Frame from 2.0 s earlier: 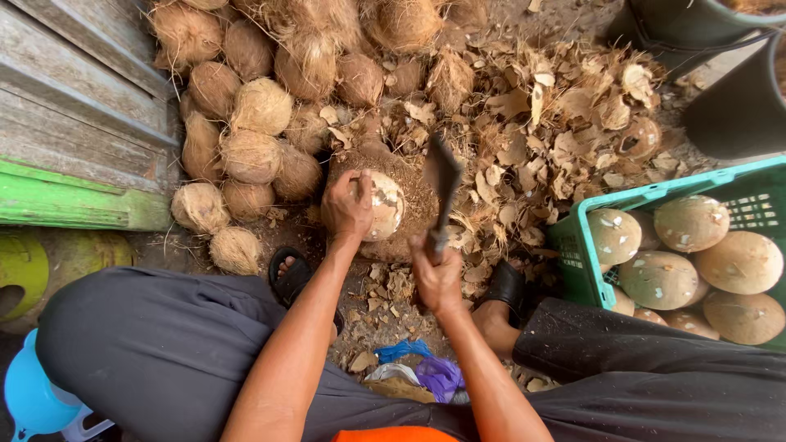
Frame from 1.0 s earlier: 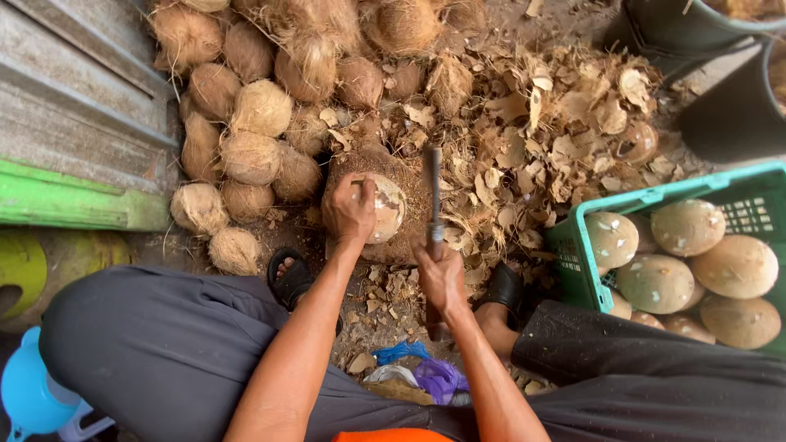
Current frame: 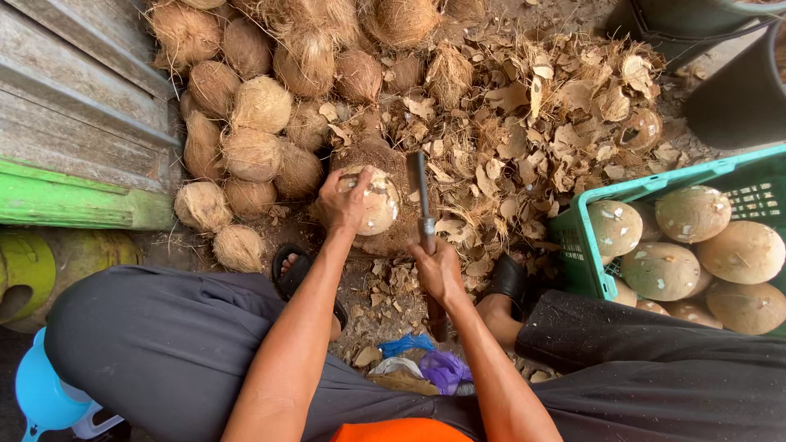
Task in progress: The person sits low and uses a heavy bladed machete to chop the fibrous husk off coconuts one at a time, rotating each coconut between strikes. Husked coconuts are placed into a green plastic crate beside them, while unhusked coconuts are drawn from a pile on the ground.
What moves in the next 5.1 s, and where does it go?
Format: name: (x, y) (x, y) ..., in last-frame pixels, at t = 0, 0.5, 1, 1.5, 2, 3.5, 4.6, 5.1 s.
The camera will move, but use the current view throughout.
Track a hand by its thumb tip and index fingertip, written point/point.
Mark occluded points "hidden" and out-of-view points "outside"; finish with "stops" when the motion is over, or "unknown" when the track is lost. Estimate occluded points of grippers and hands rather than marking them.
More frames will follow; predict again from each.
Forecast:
machete with wooden handle: (426, 226) (422, 233) (434, 231) (428, 239) (418, 236) (415, 222) (408, 224) (417, 227)
left hand: (370, 169)/(351, 173) (375, 174)/(344, 174) (361, 174)/(342, 183) (366, 173)/(346, 180) (374, 177)/(343, 175) (352, 149)/(357, 179) (362, 165)/(361, 177) (361, 158)/(359, 171)
right hand: (411, 242)/(417, 254) (410, 244)/(422, 265) (417, 243)/(424, 263) (412, 250)/(421, 271) (409, 253)/(413, 264) (398, 235)/(416, 258) (396, 230)/(410, 252) (404, 241)/(417, 257)

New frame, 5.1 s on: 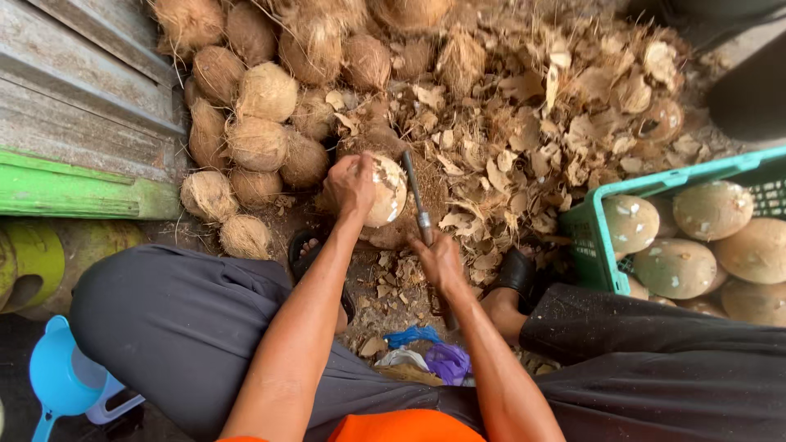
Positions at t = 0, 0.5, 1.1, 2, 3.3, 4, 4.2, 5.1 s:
machete with wooden handle: (424, 221) (422, 220) (422, 220) (435, 218) (423, 230) (463, 208) (416, 237) (436, 220)
left hand: (368, 151)/(365, 163) (367, 156)/(367, 165) (369, 157)/(367, 169) (363, 161)/(360, 168) (356, 165)/(354, 174) (364, 165)/(360, 165) (363, 164)/(358, 163) (385, 186)/(356, 163)
right hand: (411, 235)/(423, 252) (407, 231)/(421, 255) (407, 232)/(415, 250) (414, 233)/(427, 254) (408, 239)/(414, 261) (425, 229)/(432, 248) (399, 256)/(405, 264) (419, 237)/(425, 241)

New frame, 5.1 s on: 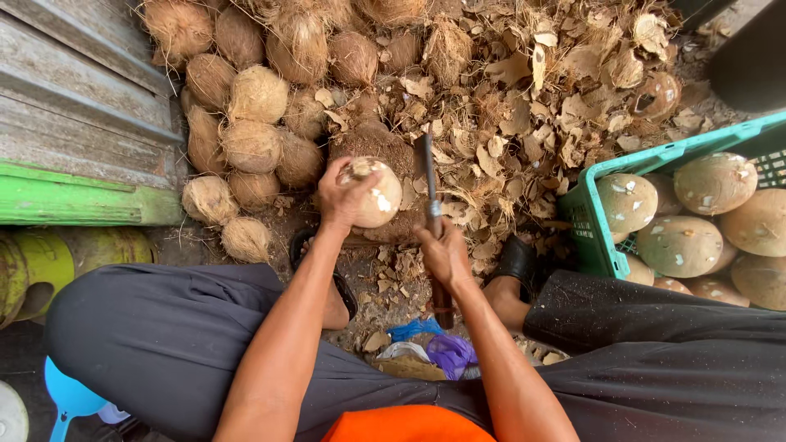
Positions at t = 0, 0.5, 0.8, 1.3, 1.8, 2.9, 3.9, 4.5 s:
machete with wooden handle: (434, 210) (420, 223) (432, 214) (439, 213) (413, 228) (420, 223) (419, 220) (415, 231)
left hand: (380, 179)/(352, 158) (370, 161)/(357, 165) (368, 162)/(357, 165) (373, 163)/(358, 162) (372, 169)/(350, 154) (374, 163)/(358, 160) (366, 161)/(353, 158) (360, 171)/(351, 162)
right hand: (418, 228)/(424, 231) (411, 232)/(420, 246) (417, 228)/(424, 246) (421, 228)/(427, 243) (401, 243)/(408, 257) (410, 229)/(422, 248) (402, 239)/(411, 250) (401, 253)/(409, 257)

